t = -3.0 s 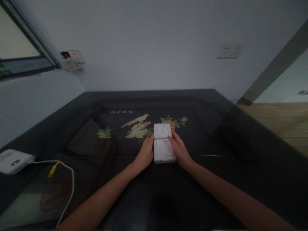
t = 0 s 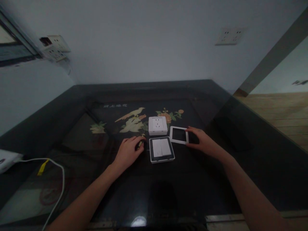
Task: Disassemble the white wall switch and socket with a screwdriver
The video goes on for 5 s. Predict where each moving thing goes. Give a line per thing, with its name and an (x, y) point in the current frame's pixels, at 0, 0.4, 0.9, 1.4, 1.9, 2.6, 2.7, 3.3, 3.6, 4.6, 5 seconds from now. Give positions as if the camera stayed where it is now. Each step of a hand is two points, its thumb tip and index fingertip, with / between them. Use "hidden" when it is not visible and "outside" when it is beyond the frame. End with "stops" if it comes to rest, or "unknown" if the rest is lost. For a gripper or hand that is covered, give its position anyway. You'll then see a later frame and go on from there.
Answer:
yellow and black screwdriver: (143, 138) (149, 138) (186, 135) (192, 131) (189, 137) (190, 142) (190, 142) (189, 147) (190, 145) (188, 151) (186, 150)
left hand: (142, 144)/(146, 140) (146, 148)/(147, 134) (156, 159)/(156, 145) (154, 160)/(155, 138) (157, 159)/(158, 140) (158, 158)/(161, 138) (159, 158)/(162, 139) (158, 159)/(162, 140) stops
right hand: (187, 143)/(185, 131) (172, 146)/(166, 143) (178, 142)/(172, 139) (196, 130)/(200, 125) (193, 131)/(199, 129) (193, 139)/(197, 138) (193, 139)/(196, 138) (189, 141)/(193, 151) (194, 146)/(191, 144) (189, 145)/(188, 154) (189, 150)/(186, 150)

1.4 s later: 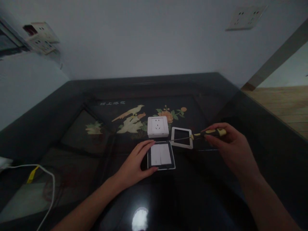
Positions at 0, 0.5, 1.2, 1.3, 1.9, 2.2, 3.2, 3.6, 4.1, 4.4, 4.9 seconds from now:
yellow and black screwdriver: (198, 135) (195, 143) (196, 149) (196, 148) (194, 153) (194, 151) (192, 157) (190, 155) (191, 153) (191, 153) (188, 158)
left hand: (154, 167)/(155, 143) (157, 166)/(159, 145) (159, 165)/(162, 143) (159, 165)/(163, 144) (159, 165)/(163, 146) (159, 165)/(163, 146) (159, 165)/(163, 147) (158, 164)/(162, 147) (162, 164)/(163, 143) stops
right hand: (203, 135)/(208, 129) (200, 137)/(207, 134) (199, 146)/(204, 144) (199, 146)/(203, 144) (194, 147)/(198, 156) (199, 153)/(196, 150) (194, 151)/(192, 160) (194, 156)/(190, 155) (196, 154)/(191, 150) (194, 154)/(190, 150) (189, 159)/(185, 160)

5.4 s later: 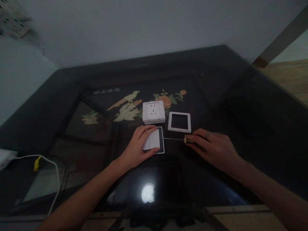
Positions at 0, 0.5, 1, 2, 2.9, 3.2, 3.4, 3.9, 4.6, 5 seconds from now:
white wall switch body: (154, 141) (154, 140) (154, 141) (154, 141) (159, 157) stops
yellow and black screwdriver: (187, 140) (179, 139) (180, 135) (182, 143) (196, 133) (191, 132) (188, 135) (200, 137) (186, 144) (181, 140)
white rocker button: hidden hidden hidden (157, 140) (162, 130) (162, 126) (162, 128) stops
left hand: (158, 147)/(159, 129) (159, 148)/(159, 128) (159, 148)/(159, 128) (160, 149)/(159, 129) (167, 136)/(163, 123) (166, 134)/(165, 119) (165, 136)/(164, 121) (153, 140)/(158, 131) (157, 170)/(159, 146) (157, 169)/(159, 149)
right hand: (189, 142)/(186, 138) (191, 141)/(184, 146) (188, 135)/(182, 140) (182, 145)/(180, 142) (199, 136)/(191, 132) (197, 139)/(186, 129) (195, 142)/(188, 130) (207, 131)/(213, 124) (191, 136)/(194, 133) (186, 130)/(188, 129)

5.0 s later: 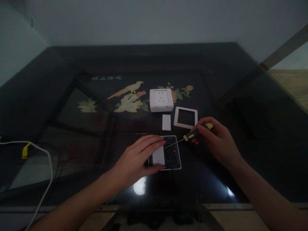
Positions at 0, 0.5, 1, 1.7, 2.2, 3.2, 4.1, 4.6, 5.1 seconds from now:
white wall switch body: (165, 153) (165, 153) (163, 152) (163, 152) (164, 152) (166, 145) stops
yellow and black screwdriver: (189, 136) (187, 136) (204, 127) (213, 138) (210, 140) (192, 126) (187, 133) (193, 127) (192, 124)
white rocker button: (158, 155) (158, 153) (153, 122) (157, 121) stops
left hand: (162, 164)/(167, 143) (162, 162)/(165, 145) (155, 128)/(157, 116) (166, 171)/(168, 137) (161, 171)/(167, 137) (166, 164)/(169, 131) stops
right hand: (197, 126)/(198, 125) (193, 126)/(194, 127) (215, 119)/(216, 114) (230, 124)/(236, 120) (228, 130)/(235, 127) (187, 130)/(176, 118) (182, 138)/(172, 127) (186, 133)/(180, 115) (196, 122)/(177, 105)

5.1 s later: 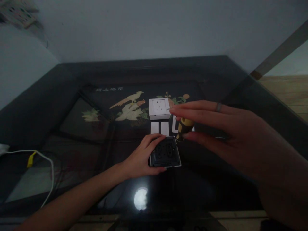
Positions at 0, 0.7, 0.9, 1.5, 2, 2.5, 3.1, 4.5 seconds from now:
left hand: (165, 171)/(167, 137) (165, 171)/(167, 137) (165, 171)/(167, 137) (165, 171)/(167, 137) (165, 171)/(167, 137) (165, 171)/(167, 137) (165, 171)/(167, 137) (164, 163)/(166, 137)
right hand: (187, 128)/(170, 114) (175, 132)/(170, 123) (183, 127)/(168, 114) (186, 128)/(170, 116) (184, 130)/(168, 116) (186, 130)/(171, 117) (183, 131)/(171, 122) (176, 130)/(169, 122)

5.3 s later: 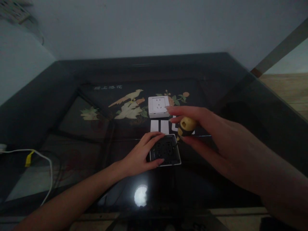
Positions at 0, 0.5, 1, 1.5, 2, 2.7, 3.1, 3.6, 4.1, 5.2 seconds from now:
yellow and black screwdriver: (183, 130) (184, 130) (181, 132) (181, 132) (181, 137) (181, 133) (179, 136) (181, 131) (180, 133) (181, 127)
left hand: (163, 161)/(166, 135) (162, 161)/(166, 135) (162, 161)/(166, 135) (163, 161)/(166, 136) (162, 161)/(166, 135) (163, 160)/(166, 136) (162, 160)/(166, 136) (162, 160)/(167, 136) (162, 160)/(166, 135) (159, 150)/(164, 134)
right hand: (185, 132)/(166, 114) (182, 134)/(162, 121) (181, 136)/(164, 123) (182, 137)/(160, 120) (182, 139)/(158, 131) (175, 133)/(164, 124) (177, 139)/(164, 125) (178, 135)/(166, 120) (178, 136)/(164, 121) (176, 129)/(175, 104)

